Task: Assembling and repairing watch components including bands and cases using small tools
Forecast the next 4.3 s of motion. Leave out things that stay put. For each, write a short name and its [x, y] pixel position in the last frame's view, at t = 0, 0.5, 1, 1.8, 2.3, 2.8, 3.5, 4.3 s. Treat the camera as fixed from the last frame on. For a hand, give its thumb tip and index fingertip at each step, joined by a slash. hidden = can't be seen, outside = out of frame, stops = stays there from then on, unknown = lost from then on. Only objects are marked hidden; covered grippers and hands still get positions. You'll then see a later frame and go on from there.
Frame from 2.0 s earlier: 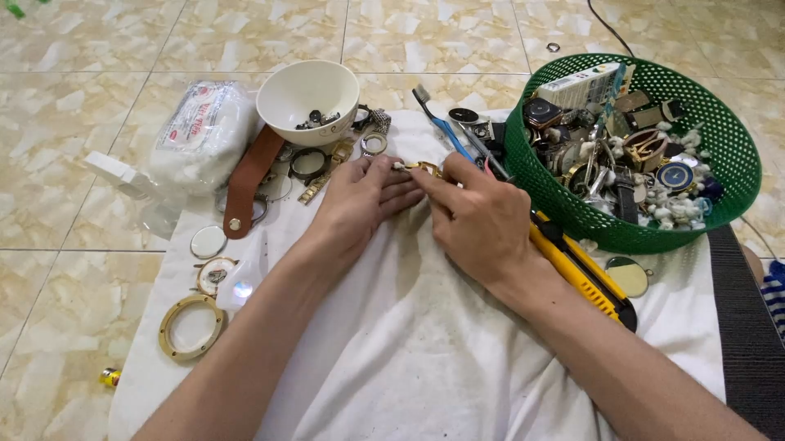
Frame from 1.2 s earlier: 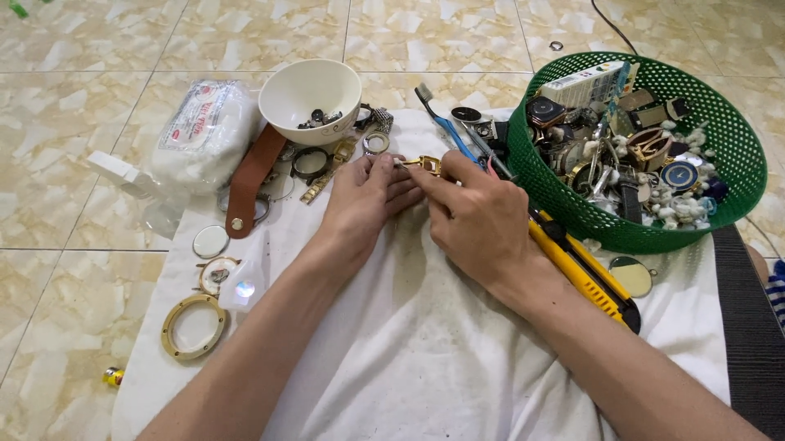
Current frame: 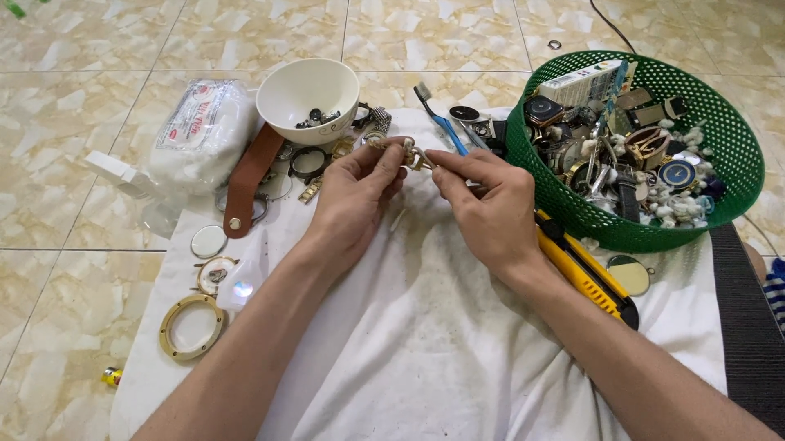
gold metal-band watch: [410, 153] [406, 147] [398, 164] [391, 165] [398, 180] [400, 179] [400, 180] [395, 172]
small metal tweezers: [449, 175] [447, 167] [444, 162] [429, 158] [422, 174] stops
left hand: [399, 148]/[405, 139] [404, 153]/[424, 152] [398, 175]/[395, 155] [402, 162]/[395, 140] [400, 186]/[394, 163] [405, 177]/[401, 176] [413, 183]/[404, 169] [407, 179]/[404, 162]
right hand: [441, 171]/[429, 151] [446, 163]/[434, 145] [446, 163]/[432, 145] [444, 168]/[432, 159] [439, 185]/[422, 180] [445, 189]/[427, 176] [446, 189]/[429, 177] [446, 188]/[426, 171]

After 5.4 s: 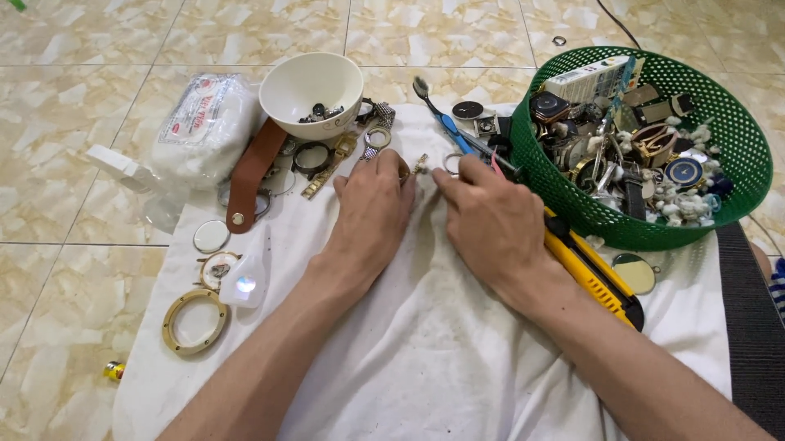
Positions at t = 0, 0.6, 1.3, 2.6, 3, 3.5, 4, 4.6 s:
gold metal-band watch: [406, 175] [400, 187] [393, 201] stops
blue toothbrush with thin hand tools: [457, 131] [457, 131] [469, 152] [424, 138] [429, 142] [439, 143] [479, 140] [486, 142]
left hand: [415, 179]/[405, 175] [414, 188]/[400, 182] [463, 173]/[489, 169] [425, 150]/[428, 148] [432, 162]/[442, 142] [425, 160]/[471, 142] [462, 157]/[496, 138] [461, 157]/[504, 130]
right hand: [450, 190]/[434, 174] [447, 189]/[431, 174] [444, 211]/[430, 195] [439, 194]/[424, 190] [438, 194]/[424, 189] [439, 196]/[426, 191] [447, 202]/[431, 181] [445, 203]/[428, 182]

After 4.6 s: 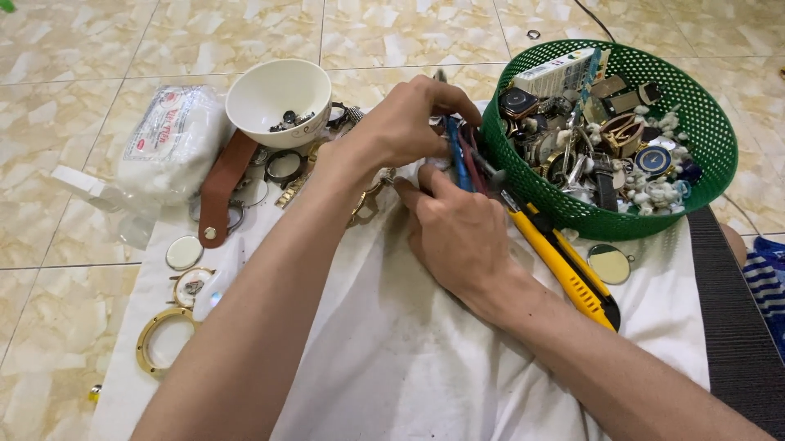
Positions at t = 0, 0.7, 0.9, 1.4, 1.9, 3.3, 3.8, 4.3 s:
small metal tweezers: [391, 180] [399, 179] [406, 171] [401, 182] stops
blue toothbrush with thin hand tools: [457, 140] [434, 142] stops
left hand: [436, 155]/[478, 126] [380, 204]/[367, 184] [379, 199]/[368, 192] [376, 191]/[371, 189] [379, 194]/[375, 190] [369, 190]/[371, 188] stops

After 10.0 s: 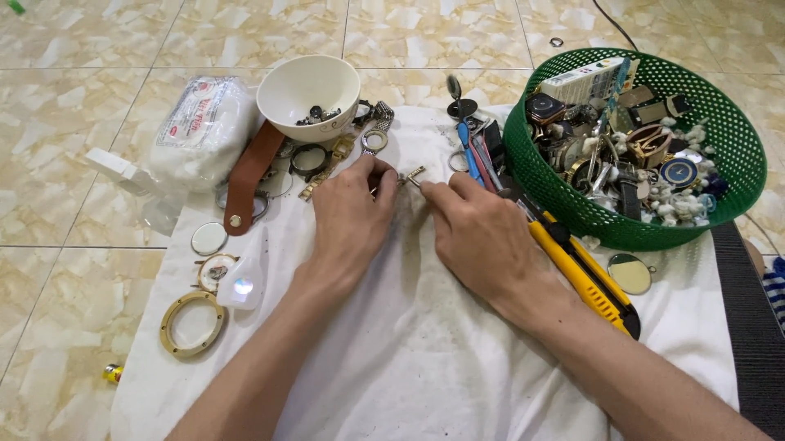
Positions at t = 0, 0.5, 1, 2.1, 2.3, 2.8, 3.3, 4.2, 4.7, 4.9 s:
gold metal-band watch: [404, 179] [403, 182] [403, 181] [387, 186] stops
left hand: [389, 177]/[391, 181] [389, 177]/[391, 181] [390, 177]/[390, 180] [399, 176]/[394, 175] [414, 186]/[406, 168] [408, 187]/[407, 174] [406, 187]/[400, 186] stops

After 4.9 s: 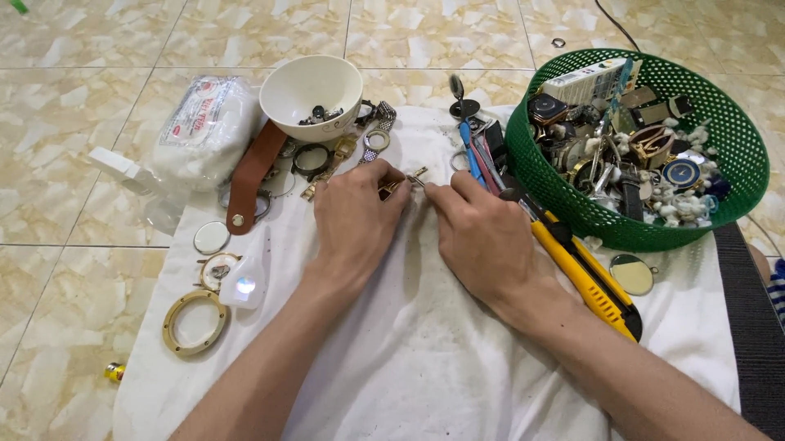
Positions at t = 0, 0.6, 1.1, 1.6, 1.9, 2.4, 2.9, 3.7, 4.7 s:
right hand: [438, 200]/[425, 193] [446, 197]/[438, 190] [446, 200]/[440, 192] [448, 200]/[437, 191] [451, 195]/[442, 185] [439, 200]/[431, 198] [449, 197]/[442, 191] [440, 200]/[431, 193] [439, 203]/[432, 203]

